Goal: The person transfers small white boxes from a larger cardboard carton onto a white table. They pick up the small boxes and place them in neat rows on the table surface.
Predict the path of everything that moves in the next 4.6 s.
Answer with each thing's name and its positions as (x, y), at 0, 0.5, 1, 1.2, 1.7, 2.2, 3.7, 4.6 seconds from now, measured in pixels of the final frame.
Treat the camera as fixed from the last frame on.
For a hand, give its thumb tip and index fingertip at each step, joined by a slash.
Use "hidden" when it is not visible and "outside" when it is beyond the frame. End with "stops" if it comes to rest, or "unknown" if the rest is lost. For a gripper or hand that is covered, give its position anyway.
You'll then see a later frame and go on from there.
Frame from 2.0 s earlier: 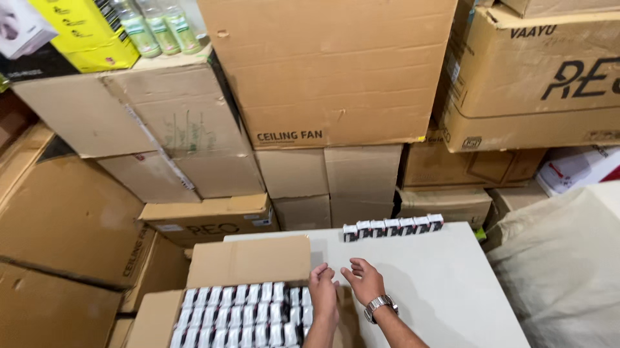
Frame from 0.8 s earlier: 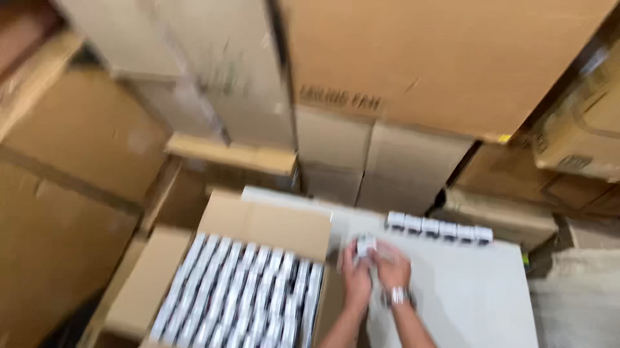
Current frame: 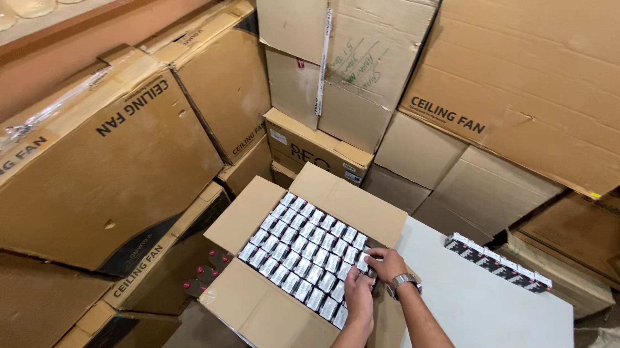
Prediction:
left hand: (369, 281)/(357, 266) (379, 272)/(371, 258) (451, 243)/(447, 231) (453, 238)/(448, 225) (444, 242)/(445, 235) (440, 250)/(437, 240) (395, 251)/(392, 240) (460, 249)/(459, 243)
right hand: (365, 257)/(365, 255) (379, 256)/(384, 248) (466, 250)/(469, 244) (470, 252)/(470, 241) (464, 248)/(466, 239) (459, 248)/(460, 239) (402, 246)/(401, 236) (477, 262)/(479, 253)

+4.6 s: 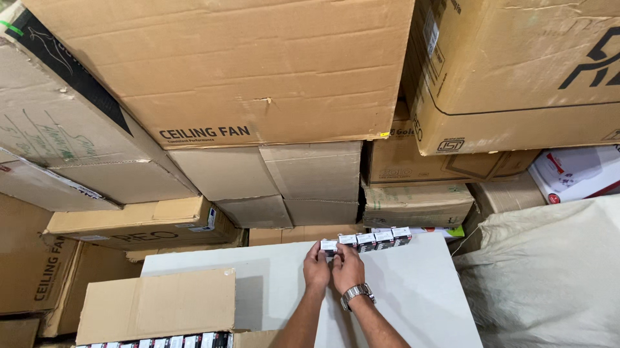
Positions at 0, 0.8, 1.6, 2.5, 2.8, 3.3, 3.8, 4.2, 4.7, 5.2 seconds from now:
small white and black box: (328, 247) outside outside outside outside hidden hidden hidden hidden hidden
small white and black box: (348, 242) (348, 242) (348, 242) (348, 242) (348, 242) (348, 242) (348, 242) (347, 242) (328, 269) outside
left hand: (320, 251)/(319, 242) outside/(222, 347) outside outside outside outside (331, 264)/(325, 254) (344, 239)/(339, 233) (323, 278)/(321, 264) outside
right hand: (338, 256)/(337, 244) outside/(228, 333) outside outside outside outside (347, 267)/(354, 247) (357, 249)/(355, 233) (333, 276)/(336, 262) outside

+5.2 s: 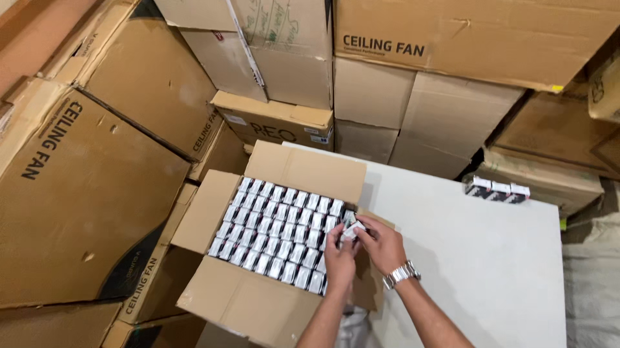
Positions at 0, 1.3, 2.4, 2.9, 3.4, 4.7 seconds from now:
small white and black box: (353, 229) (338, 247) (337, 261) hidden hidden hidden
small white and black box: (478, 188) (478, 188) (478, 188) (478, 188) (478, 188) (451, 187)
left hand: (347, 236)/(344, 225) (332, 257)/(330, 249) (327, 277)/(333, 271) (331, 289)/(334, 268) (373, 223)/(369, 205) (445, 189)/(442, 181)
right hand: (356, 230)/(356, 218) (334, 238)/(331, 234) (334, 261)/(334, 253) (341, 247)/(335, 237) (387, 212)/(391, 192) (463, 187)/(466, 179)

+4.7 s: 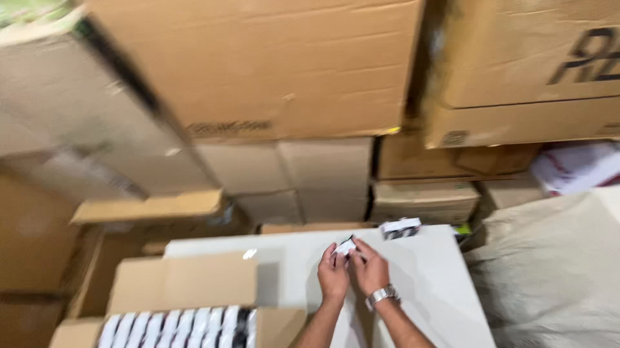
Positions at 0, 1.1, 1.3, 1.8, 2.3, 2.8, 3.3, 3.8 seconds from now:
small white and black box: (346, 247) outside outside hidden hidden hidden hidden hidden
small white and black box: (391, 230) (391, 230) (391, 230) (391, 230) (390, 231) (384, 240) (316, 274) (243, 336)
left hand: (340, 253)/(336, 243) outside outside (286, 336)/(283, 318) (378, 230)/(372, 223) (380, 245)/(380, 234) (314, 292)/(303, 278) outside
right hand: (351, 251)/(353, 238) outside outside (293, 325)/(307, 294) (398, 238)/(402, 220) (394, 243)/(396, 228) (317, 282)/(318, 268) (234, 343)/(234, 330)

